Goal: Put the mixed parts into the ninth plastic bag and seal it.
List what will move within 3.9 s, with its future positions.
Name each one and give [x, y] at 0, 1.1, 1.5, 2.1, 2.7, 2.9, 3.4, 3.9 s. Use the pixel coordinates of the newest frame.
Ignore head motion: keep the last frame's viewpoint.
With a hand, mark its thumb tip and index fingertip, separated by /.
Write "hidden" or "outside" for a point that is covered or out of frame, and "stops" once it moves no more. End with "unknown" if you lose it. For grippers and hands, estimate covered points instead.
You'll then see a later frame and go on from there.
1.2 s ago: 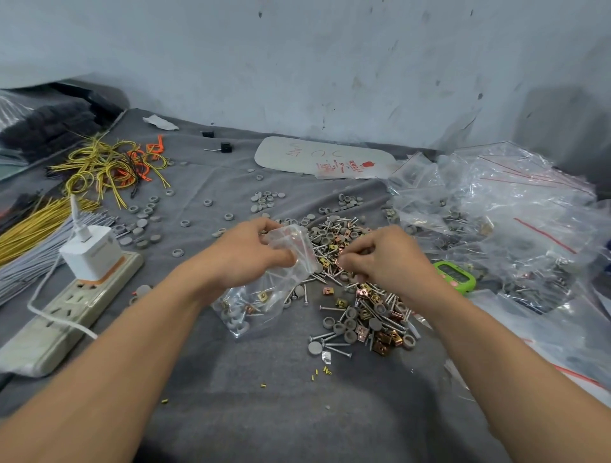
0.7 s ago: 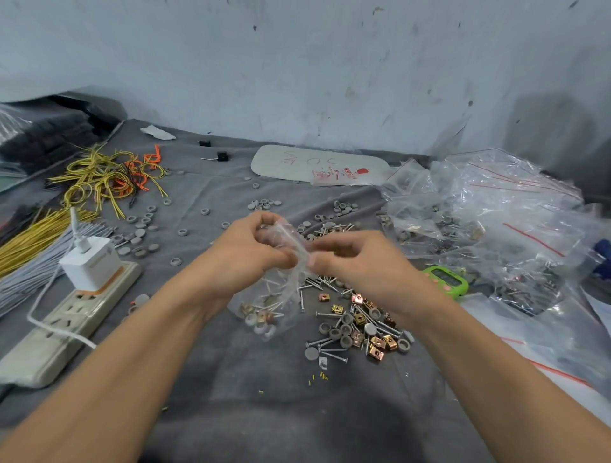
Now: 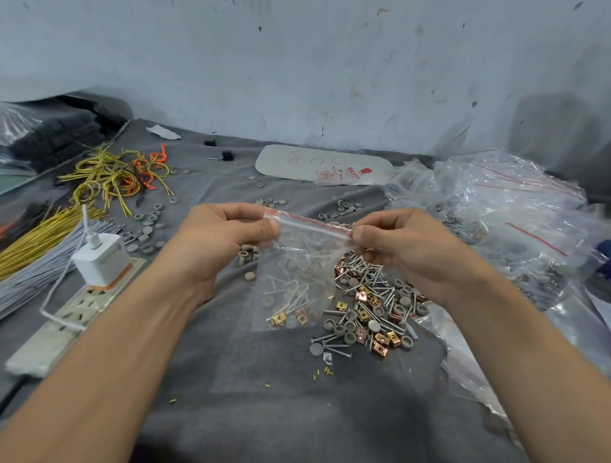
clear zip bag with red seal, holding mixed parts: [298, 272] [298, 273] [298, 276] [301, 284] [306, 275] [316, 274] [446, 230] [549, 263]
left hand: [276, 234]/[274, 226] [281, 234]/[282, 238] [291, 236]/[292, 234] [319, 247]/[316, 242] [288, 233]/[295, 240] [282, 225]/[301, 237] [448, 284]/[436, 251] [521, 291]/[538, 248]
right hand: [348, 243]/[348, 242] [328, 240]/[328, 239] [327, 240]/[327, 245] [314, 247]/[314, 251] [336, 242]/[337, 245] [351, 233]/[347, 235] [436, 254]/[439, 249] [541, 317]/[524, 301]

